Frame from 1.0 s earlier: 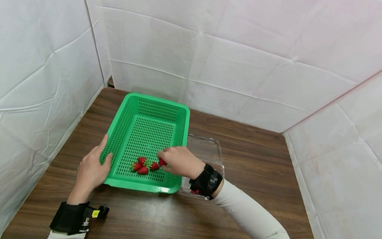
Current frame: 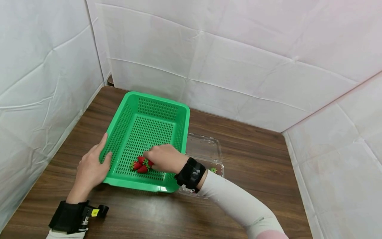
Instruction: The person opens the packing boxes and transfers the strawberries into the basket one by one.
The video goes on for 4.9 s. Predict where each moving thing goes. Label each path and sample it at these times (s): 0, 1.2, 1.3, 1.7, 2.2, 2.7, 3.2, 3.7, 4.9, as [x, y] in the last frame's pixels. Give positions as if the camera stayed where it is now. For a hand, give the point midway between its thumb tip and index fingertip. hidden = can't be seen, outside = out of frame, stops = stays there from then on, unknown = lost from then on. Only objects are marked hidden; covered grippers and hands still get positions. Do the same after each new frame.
red strawberry: [151, 163] hidden hidden hidden hidden hidden [163, 176] stops
right hand: [155, 162] [151, 169] [150, 169] [147, 170] [143, 172] [146, 170] [147, 166] [154, 164] [181, 168]

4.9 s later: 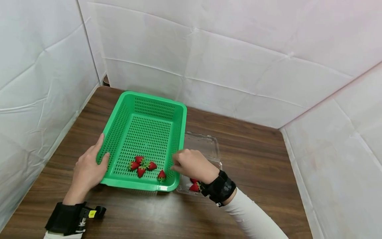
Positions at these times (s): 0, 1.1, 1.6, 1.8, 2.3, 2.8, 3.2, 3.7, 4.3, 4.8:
red strawberry: hidden [193, 178] [193, 178] [193, 178] [193, 178] [193, 178] [192, 178] [190, 178] [187, 175] [189, 169]
right hand: [178, 167] [195, 176] [195, 176] [196, 176] [194, 176] [194, 175] [193, 176] [190, 177] [188, 174] [189, 168]

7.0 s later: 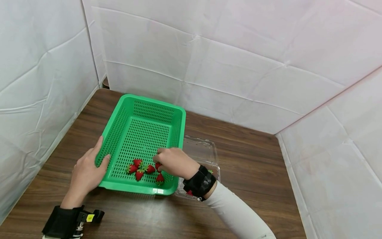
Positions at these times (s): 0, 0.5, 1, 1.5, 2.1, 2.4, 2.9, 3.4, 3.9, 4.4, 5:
red strawberry: [159, 167] [150, 167] [141, 169] hidden hidden hidden [132, 180] stops
right hand: [162, 166] [155, 167] [146, 170] [144, 175] [136, 177] [135, 177] [135, 176] [135, 175] [142, 171] [155, 167] [175, 169]

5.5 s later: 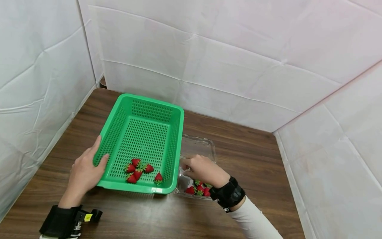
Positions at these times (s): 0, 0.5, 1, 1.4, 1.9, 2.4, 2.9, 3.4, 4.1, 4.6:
red strawberry: [195, 172] [195, 172] [195, 172] [195, 172] [194, 173] [193, 174] [191, 174] [190, 175] [191, 171] [188, 168]
right hand: [186, 171] [192, 173] [196, 174] [199, 177] [197, 177] [195, 174] [190, 174] [189, 175] [189, 171] [186, 166]

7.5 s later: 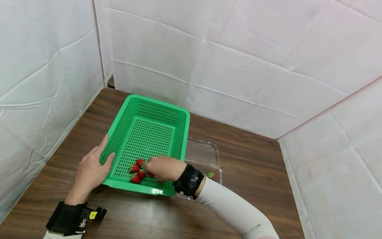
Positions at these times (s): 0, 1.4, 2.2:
right hand: [157, 172] [151, 177] [153, 174]

